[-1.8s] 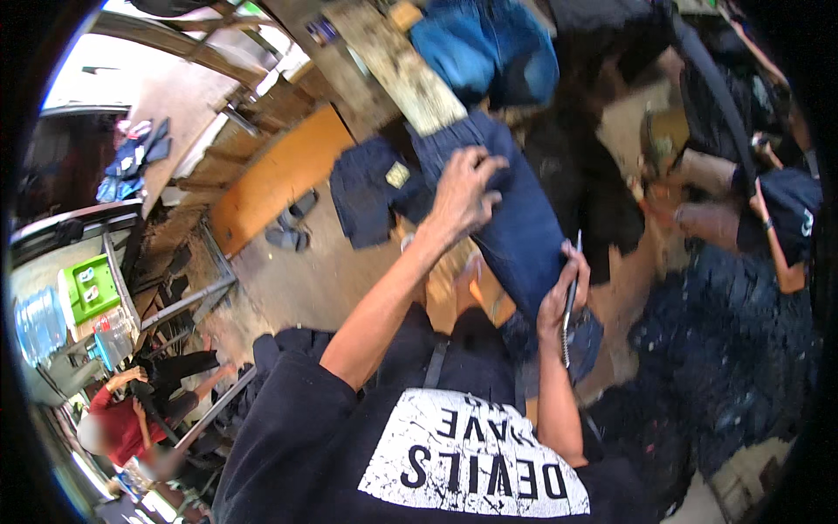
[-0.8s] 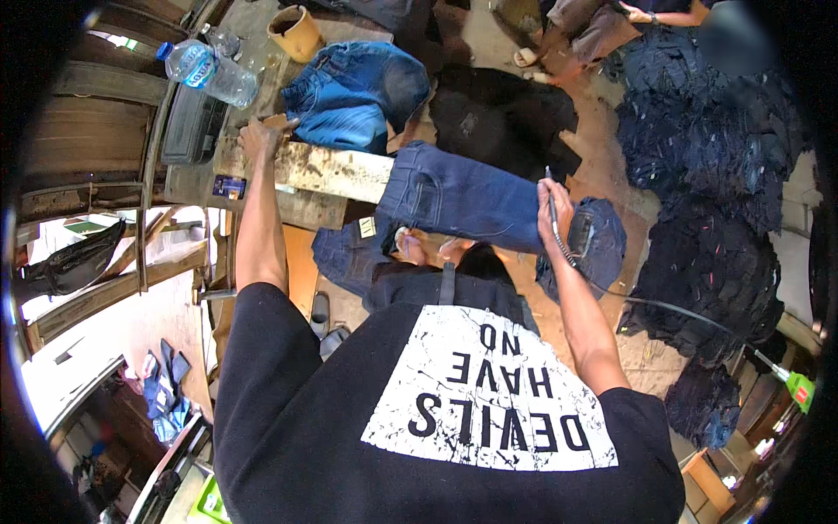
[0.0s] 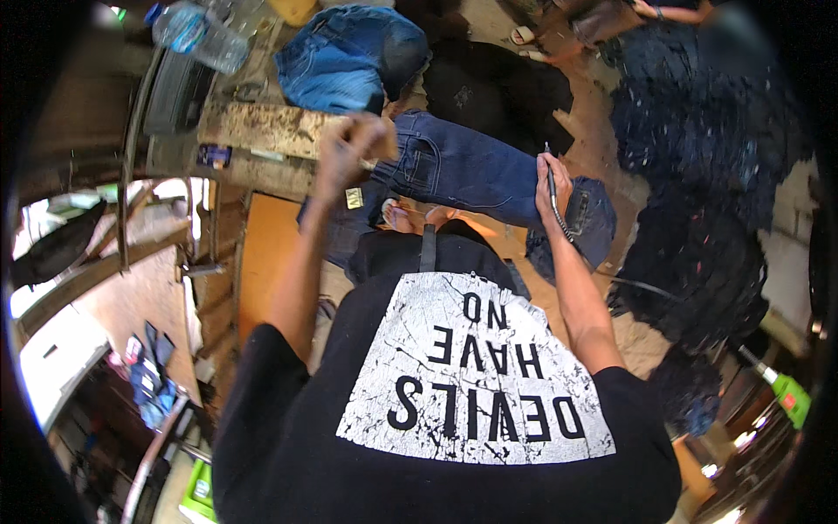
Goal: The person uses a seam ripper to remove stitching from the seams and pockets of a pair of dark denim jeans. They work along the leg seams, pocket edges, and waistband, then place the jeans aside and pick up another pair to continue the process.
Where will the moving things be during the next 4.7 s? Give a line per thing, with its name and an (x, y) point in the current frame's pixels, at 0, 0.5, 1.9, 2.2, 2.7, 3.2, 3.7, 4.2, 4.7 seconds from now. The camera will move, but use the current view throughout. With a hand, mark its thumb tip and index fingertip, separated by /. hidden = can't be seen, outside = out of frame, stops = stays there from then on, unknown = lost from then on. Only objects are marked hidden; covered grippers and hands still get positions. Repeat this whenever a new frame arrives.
black corded rotary seam tool: (550, 181) (548, 179) (551, 179) (547, 176) (545, 177) (549, 179) (551, 181) (556, 179) (471, 202)
small tan wooden block: (381, 138) (418, 170) (422, 163) (403, 166) (397, 169) (407, 160) (418, 173) (428, 180) (426, 187)
left hand: (376, 117)/(371, 112) (423, 160)/(411, 153) (420, 148)/(403, 144) (400, 156)/(374, 155) (396, 156)/(377, 152) (417, 151)/(393, 134) (423, 163)/(406, 160) (429, 187)/(417, 165) (442, 205)/(429, 163)
right hand: (542, 160)/(543, 156) (539, 159)/(540, 156) (540, 159)/(535, 154) (535, 159)/(527, 153) (533, 159)/(526, 154) (537, 160)/(532, 155) (538, 160)/(532, 153) (539, 163)/(534, 143) (468, 198)/(458, 186)

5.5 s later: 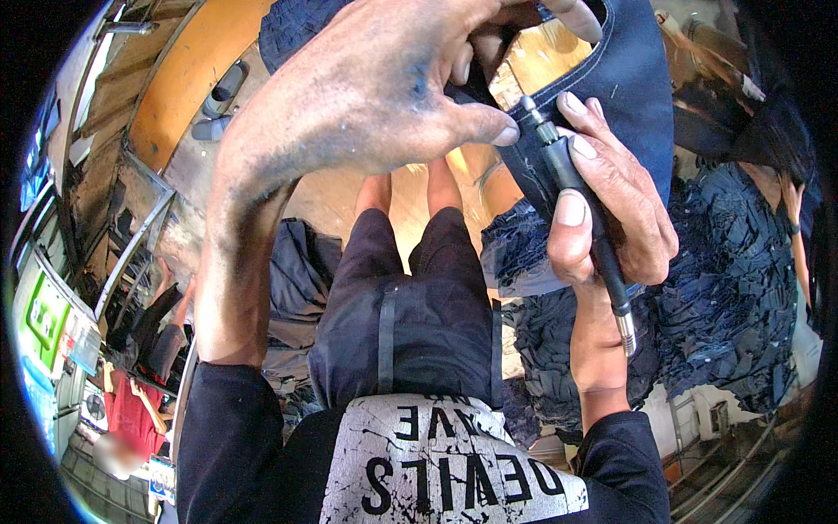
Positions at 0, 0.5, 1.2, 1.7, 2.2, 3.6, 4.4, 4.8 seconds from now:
black corded rotary seam tool: (576, 196) (572, 192) (578, 195) (580, 195) (636, 170) (619, 166) (633, 162) (673, 145)
small tan wooden block: (540, 62) (539, 58) (541, 61) (541, 62) (552, 52) (550, 49) (548, 50) (568, 22)
left hand: (523, 134)/(609, 40) (507, 120)/(584, 33) (503, 127)/(580, 29) (511, 128)/(599, 31) (539, 132)/(589, 19) (543, 123)/(569, 9) (546, 129)/(564, 11) (571, 108)/outside
right hand: (576, 182)/(578, 135) (577, 180)/(575, 134) (584, 193)/(579, 136) (584, 195)/(589, 133) (640, 163)/(635, 105) (625, 166)/(617, 111) (654, 177)/(642, 107) (681, 133)/(670, 83)

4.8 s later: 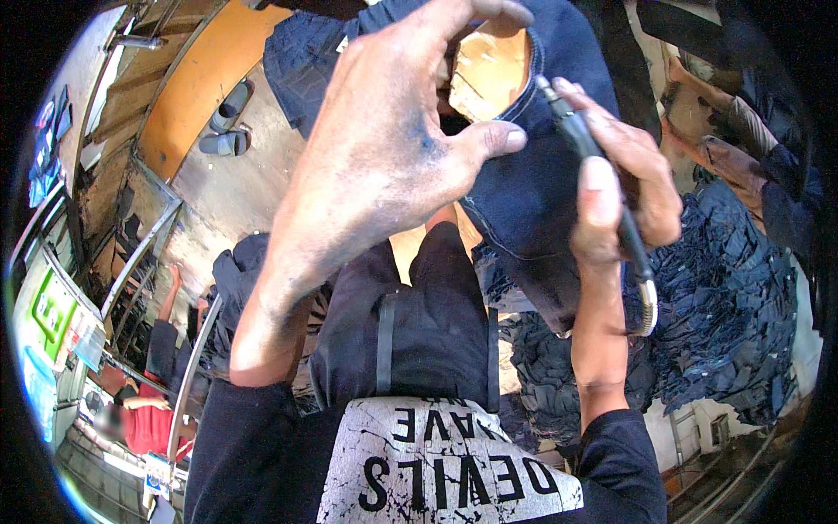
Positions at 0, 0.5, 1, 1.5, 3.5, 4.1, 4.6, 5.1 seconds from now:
black corded rotary seam tool: (596, 174) (576, 177) (572, 179) (573, 177) (603, 284) (581, 305) (575, 280) (599, 303)
dark navy denim jeans: (543, 144) (543, 144) (543, 144) (543, 144) (543, 144) (565, 205) (553, 191) (542, 222)
left hand: (492, 152)/(492, 40) (506, 141)/(501, 33) stops
right hand: (601, 163)/(598, 113) (574, 164)/(573, 124) (571, 163)/(570, 120) (572, 164)/(570, 120) (626, 252)/(634, 239) (556, 284)/(598, 277) (550, 265)/(571, 257) (591, 280)/(595, 265)

